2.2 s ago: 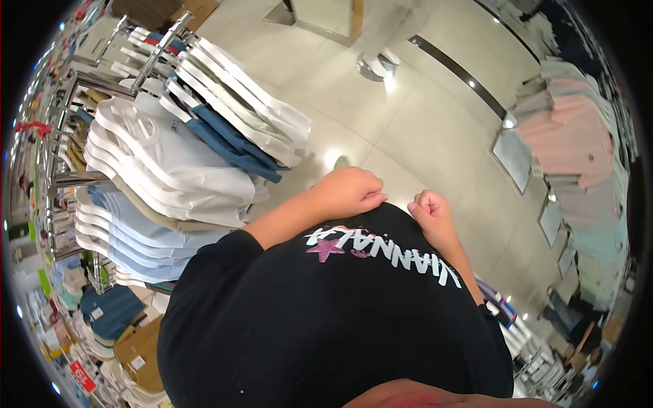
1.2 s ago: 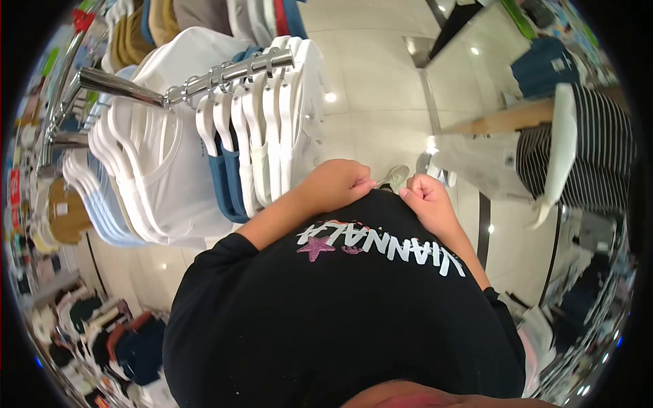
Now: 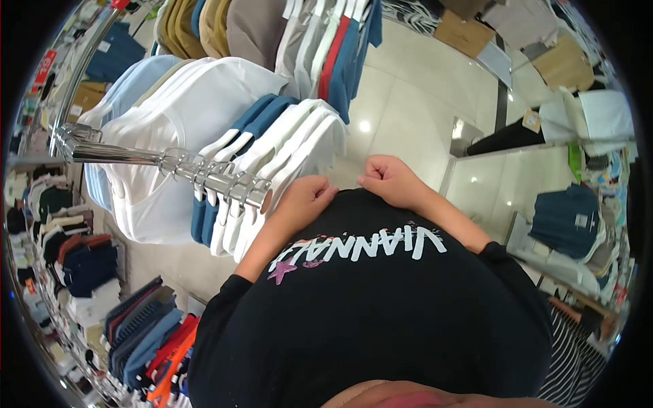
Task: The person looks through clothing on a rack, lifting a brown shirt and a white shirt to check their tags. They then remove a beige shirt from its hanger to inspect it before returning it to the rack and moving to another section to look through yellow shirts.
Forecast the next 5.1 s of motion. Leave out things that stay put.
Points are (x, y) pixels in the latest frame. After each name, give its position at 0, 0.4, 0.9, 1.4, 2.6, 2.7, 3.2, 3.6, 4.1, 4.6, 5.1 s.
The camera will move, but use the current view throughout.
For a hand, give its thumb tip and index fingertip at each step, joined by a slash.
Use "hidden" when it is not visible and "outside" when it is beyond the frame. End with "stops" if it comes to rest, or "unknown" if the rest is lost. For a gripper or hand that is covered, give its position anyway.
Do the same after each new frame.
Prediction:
white T-shirt with black lettering: (199, 120) (199, 120) (199, 120) (199, 120) (199, 120) (199, 120) (173, 180) (169, 186) (171, 182) (197, 142) (335, 84)
white plastic hanger: (151, 131) (151, 131) (151, 131) (151, 131) (151, 131) (151, 131) (150, 143) (148, 144) (150, 146) (168, 95) (311, 58)
left hand: (337, 190)/(323, 197) (386, 130)/(372, 140) (387, 116)/(382, 135) (358, 158)/(353, 179) (256, 219)/(240, 222) (255, 217)/(240, 218) (258, 212)/(246, 212) (259, 210)/(250, 212) (254, 206)/(252, 211) (258, 205)/(260, 211) (255, 194)/(256, 194)
right hand: (358, 181)/(382, 181) (406, 116)/(424, 114) (400, 104)/(412, 93) (386, 109)/(397, 89) (196, 113)/(173, 100) (188, 112)/(164, 99) (176, 118)/(161, 107) (168, 130)/(166, 121) (170, 136)/(173, 126) (216, 83)/(221, 76) (383, 43)/(382, 39)

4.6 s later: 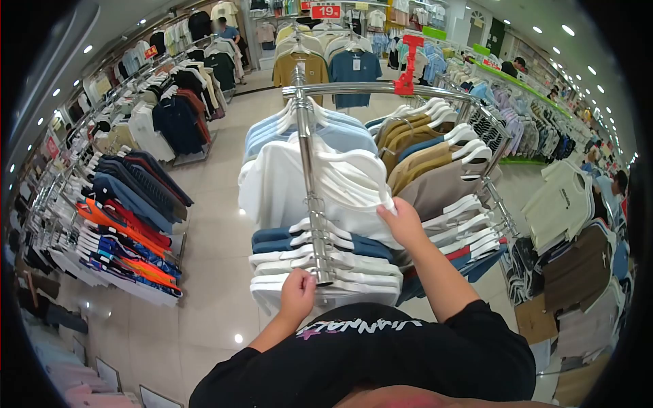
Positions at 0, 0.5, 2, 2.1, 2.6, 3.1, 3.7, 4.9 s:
white T-shirt with black lettering: (332, 212) (400, 276) (381, 311) (379, 315) (368, 321) (348, 309) (348, 310) (407, 305)
white plastic hanger: (352, 168) (431, 251) (491, 269) (495, 269) (429, 223) (336, 160) (312, 169) (322, 177)
left hand: (313, 279)/(309, 282) (332, 278)/(333, 278) (383, 325)/(386, 317) (394, 331)/(395, 324) (383, 332)/(386, 331) (326, 319)/(331, 317) (315, 312)/(325, 308) (447, 330)/(454, 320)
right hand: (379, 209)/(384, 207) (465, 285)/(468, 282) (500, 297)/(498, 292) (503, 294)/(500, 288) (451, 239)/(450, 230) (344, 169)/(344, 160) (349, 184)/(350, 175) (459, 342)/(457, 340)

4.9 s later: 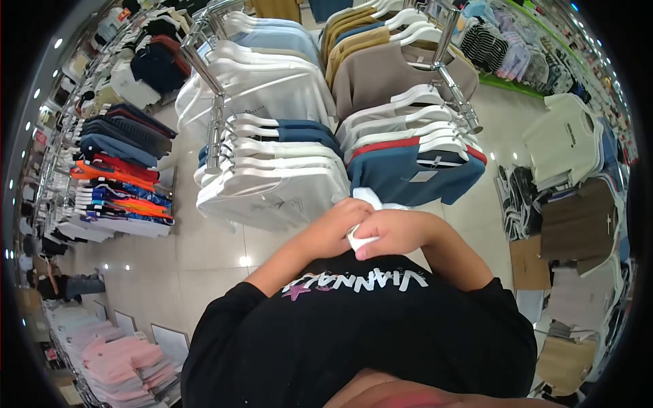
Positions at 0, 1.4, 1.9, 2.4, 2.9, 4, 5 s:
white T-shirt with black lettering: (367, 212) (342, 304) (269, 248) (284, 220) (281, 217) (243, 220) (254, 205)
left hand: (362, 237)/(370, 224) (235, 357)/(247, 365) (207, 229)/(213, 234) (288, 227)/(287, 220) (267, 214)/(277, 203) (226, 224)/(224, 216) (226, 198)/(225, 193)
right hand: (358, 251)/(365, 250) (483, 334)/(470, 346) (387, 210)/(380, 205) (298, 204)/(289, 209) (295, 212)/(285, 204) (256, 226)/(264, 225) (298, 201)/(293, 193)

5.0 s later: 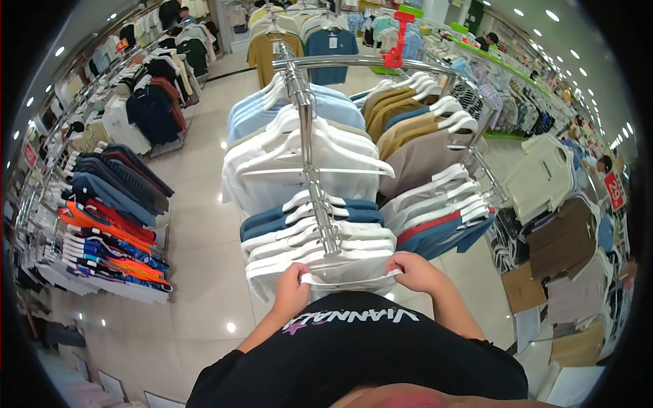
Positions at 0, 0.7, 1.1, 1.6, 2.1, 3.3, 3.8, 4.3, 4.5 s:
white T-shirt with black lettering: (349, 284) (315, 276) (323, 280) (354, 291) (384, 292) (459, 289) (444, 290) (429, 294) (423, 294)
white plastic hanger: (308, 148) (294, 150) (346, 149) (412, 252) (424, 276) (447, 232) (415, 223) (362, 270) (352, 276)
left hand: (307, 278)/(306, 273) (311, 273)/(305, 275) (316, 285)/(311, 284) (346, 292)/(346, 289) (384, 267)/(380, 261) (462, 267)/(452, 265) (452, 259)/(444, 254) (378, 288)/(377, 272) (359, 294)/(361, 280)
right hand: (397, 275)/(391, 269) (319, 149)/(321, 142) (373, 163)/(374, 157) (478, 262)/(473, 261) (458, 280)/(459, 276) (458, 296)/(452, 282) (451, 300)/(448, 295) (469, 271)/(470, 268) (467, 269)/(470, 265)

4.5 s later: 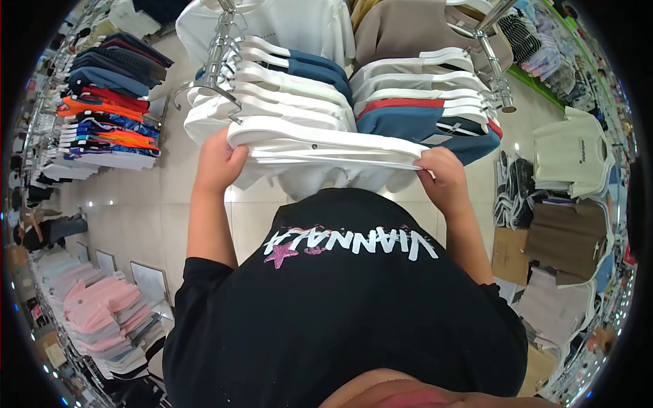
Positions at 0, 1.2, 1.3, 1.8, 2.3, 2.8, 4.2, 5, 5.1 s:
white T-shirt with black lettering: (326, 171) (287, 158) (309, 167) (398, 173) (398, 96) (319, 39) (276, 28) (317, 38) (317, 38)
white plastic hanger: (276, 135) (331, 156) (348, 159) (419, 144) (403, 52) outside (277, 6) stops
left hand: (242, 145)/(249, 129) (285, 147)/(293, 129) (298, 149)/(312, 127) (299, 113)/(313, 103) (300, 140)/(310, 120) (250, 141)/(254, 134) (251, 132)/(266, 132) (354, 162)/(354, 167) (403, 181)/(394, 189)
right hand: (417, 169)/(418, 163) (364, 195)/(374, 187) (383, 206)/(392, 199) (446, 197)/(453, 196) (440, 114)/(448, 109) (341, 8)/(351, 6) (301, 60)/(309, 66) (406, 192)/(403, 200) (435, 213)/(433, 224)

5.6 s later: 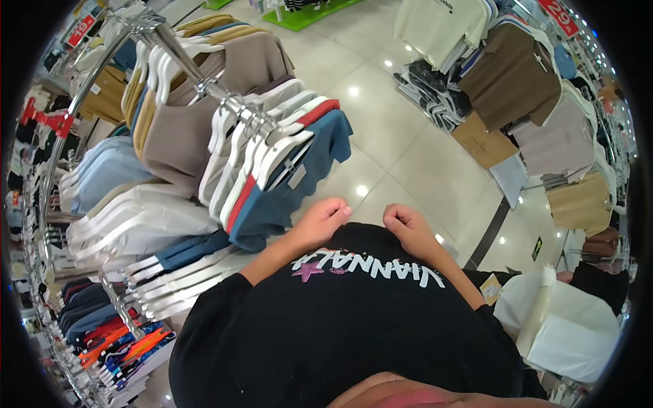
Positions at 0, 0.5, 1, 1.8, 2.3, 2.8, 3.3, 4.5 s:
left hand: (348, 208)/(341, 220) (338, 117)/(334, 129) (388, 50)/(387, 59) outside/(318, 2) (251, 2)/(253, 6) outside (188, 1)/(189, 4) (131, 27)/(129, 28)
right hand: (383, 220)/(386, 227) (375, 107)/(380, 116) (404, 41)/(409, 46) outside outside outside outside (134, 16)/(135, 16)

